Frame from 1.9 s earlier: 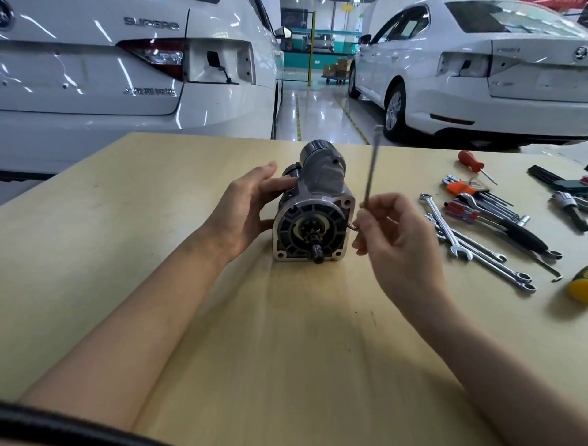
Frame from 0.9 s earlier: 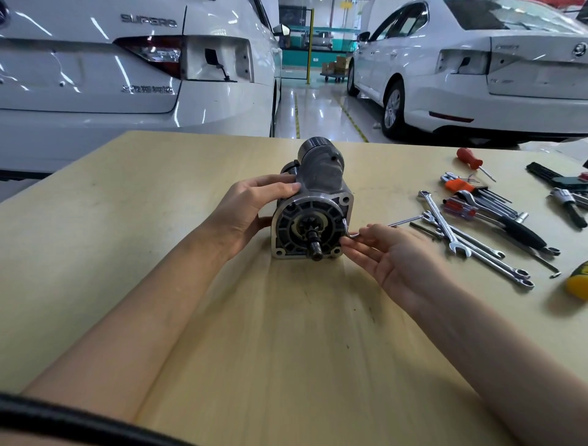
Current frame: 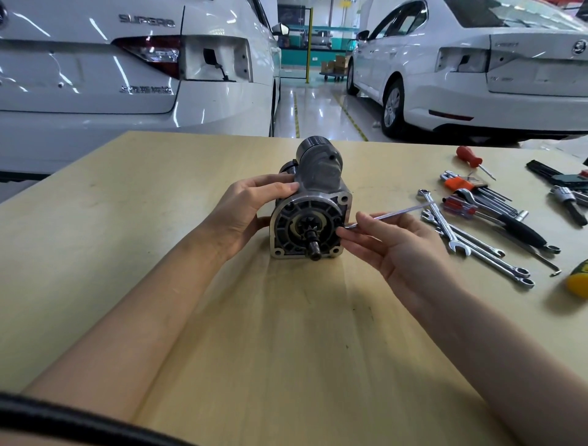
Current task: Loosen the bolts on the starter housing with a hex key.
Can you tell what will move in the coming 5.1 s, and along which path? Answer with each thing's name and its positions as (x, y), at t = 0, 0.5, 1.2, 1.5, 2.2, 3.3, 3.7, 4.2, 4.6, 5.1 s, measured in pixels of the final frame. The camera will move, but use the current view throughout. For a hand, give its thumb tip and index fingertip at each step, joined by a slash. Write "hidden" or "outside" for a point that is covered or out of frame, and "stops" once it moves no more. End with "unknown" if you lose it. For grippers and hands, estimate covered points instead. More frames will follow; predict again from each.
silver hex key: (386, 215) (292, 213) (377, 216) (378, 219) (380, 218) (294, 211) (306, 193) (381, 220) (383, 221) (367, 177)
left hand: (295, 189)/(303, 183) (280, 162)/(303, 183) (289, 182)/(304, 181) (293, 187)/(301, 180) (294, 186)/(302, 180) (270, 167)/(299, 174) (259, 161)/(298, 178) (293, 184)/(304, 179) (299, 193)/(303, 180) (301, 192)/(303, 180)
right hand: (356, 218)/(363, 218) (326, 226)/(314, 216) (368, 221)/(372, 215) (362, 226)/(368, 220) (364, 225)/(369, 218) (328, 228)/(312, 213) (339, 218)/(330, 216) (363, 229)/(371, 218) (363, 233)/(369, 221) (354, 203)/(357, 191)

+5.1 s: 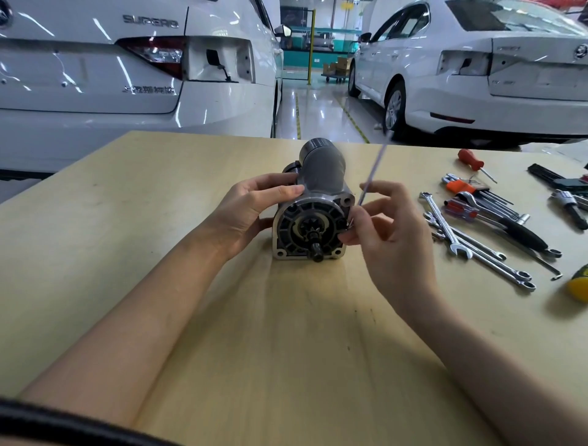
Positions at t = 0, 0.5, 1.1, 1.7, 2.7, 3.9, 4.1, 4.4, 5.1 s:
silver hex key: (370, 179) (288, 228) (388, 198) (387, 201) (291, 221) (390, 205) (387, 203) (379, 186) (292, 235)
left hand: (304, 193)/(306, 182) (244, 155)/(303, 181) (294, 201)/(294, 184) (278, 207)/(290, 209) (279, 207)/(290, 209) (288, 184)/(289, 194) stops
right hand: (357, 205)/(361, 193) (339, 239)/(313, 223) (365, 217)/(369, 210) (367, 216)/(368, 212) (341, 229)/(327, 210) (369, 211)/(370, 216) (366, 210)/(366, 216) (354, 211)/(366, 214) (332, 233)/(323, 227)

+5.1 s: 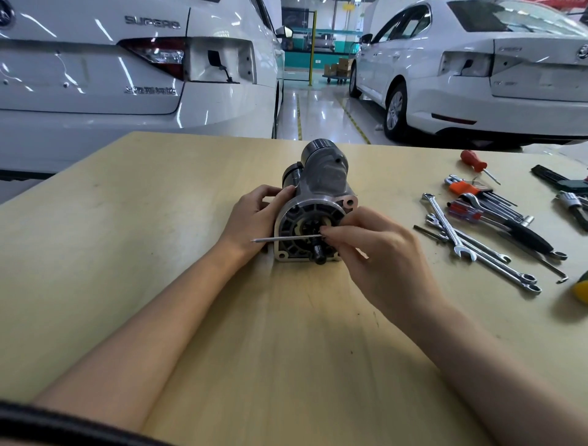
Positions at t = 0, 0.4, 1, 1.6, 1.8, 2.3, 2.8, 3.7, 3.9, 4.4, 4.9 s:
silver hex key: (294, 237) (403, 182) (391, 209) (387, 194) (354, 188) (379, 182) (368, 254) (364, 270) (362, 270) (358, 267) (365, 264)
right hand: (335, 235)/(326, 229) (380, 208)/(380, 207) (362, 223)/(373, 221) (351, 219)/(362, 219) (340, 225)/(347, 223) (359, 220)/(367, 197) (359, 234)/(341, 247) (347, 251)/(338, 265) (347, 254)/(338, 264) (340, 245)/(349, 257) (349, 235)/(334, 244)

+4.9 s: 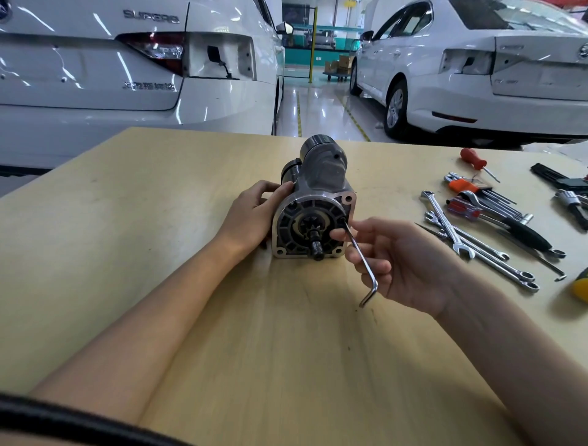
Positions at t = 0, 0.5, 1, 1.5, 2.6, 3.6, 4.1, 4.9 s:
silver hex key: (363, 260) (356, 261) (360, 260) (366, 263) (356, 264) (401, 262) (382, 251) (386, 249)
right hand: (347, 231)/(332, 240) (338, 234)/(347, 246) (346, 239)/(334, 242) (335, 234)/(353, 246) (340, 232)/(339, 243) (360, 236)/(348, 242) (361, 227)/(341, 216) (362, 234)/(338, 217)

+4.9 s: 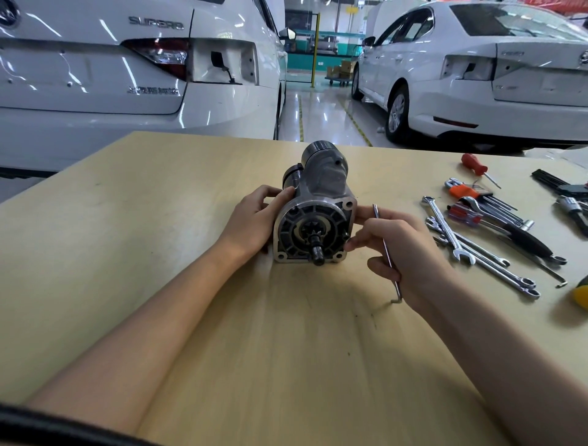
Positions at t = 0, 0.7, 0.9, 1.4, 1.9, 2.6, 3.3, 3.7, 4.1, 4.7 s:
silver hex key: (387, 255) (392, 285) (384, 274) (389, 277) (411, 247) (385, 249) (353, 251) (350, 247) (379, 216) (369, 219)
dark housing bolt: (346, 234) (348, 236) (348, 236) (349, 238) (397, 244) (421, 234) (432, 239) stops
left hand: (289, 186)/(291, 197) (289, 186)/(292, 197) (289, 185)/(291, 197) (289, 186)/(291, 197) (289, 186)/(292, 197) (289, 186)/(291, 198) (337, 201)/(320, 187) (318, 193)/(311, 189) (305, 215)/(305, 208) (327, 222)/(320, 175)
right hand: (362, 239)/(339, 223) (337, 229)/(337, 226) (342, 232)/(336, 231) (356, 252)/(351, 246) (405, 249)/(404, 246) (438, 241)/(440, 245) (319, 255)/(335, 259) (322, 248)/(342, 253) (355, 215)/(367, 218) (344, 210)/(346, 189)

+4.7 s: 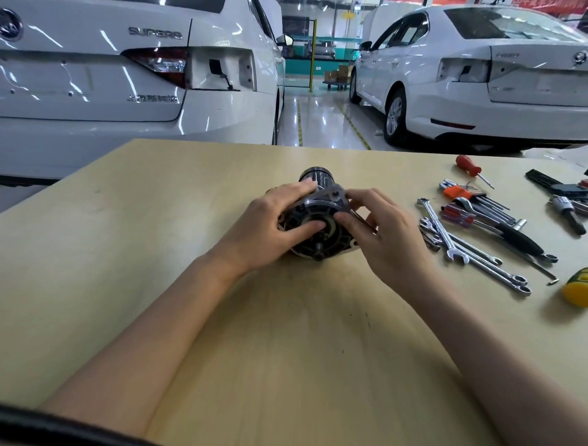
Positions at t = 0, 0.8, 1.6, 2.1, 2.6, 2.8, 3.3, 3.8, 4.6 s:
starter motor: (317, 213) (305, 215) (309, 216) (310, 214) (309, 214) (308, 214) (293, 214) (299, 215) (306, 214)
silver hex key: (363, 221) (366, 227) (357, 239) (360, 238) (380, 231) (382, 214) (289, 204) (364, 185) (372, 231)
left hand: (322, 224)/(315, 179) (300, 218)/(305, 189) (339, 241)/(321, 189) (346, 243)/(318, 195) (341, 238)/(317, 196) (342, 236)/(318, 195) (252, 145)/(298, 164) (246, 145)/(294, 171) (325, 228)/(314, 190)
right hand: (338, 213)/(339, 192) (384, 203)/(372, 210) (371, 240)/(382, 228) (371, 242)/(385, 230) (367, 228)/(382, 225) (368, 214)/(375, 206) (324, 222)/(311, 200) (356, 214)/(350, 208) (370, 232)/(365, 226)

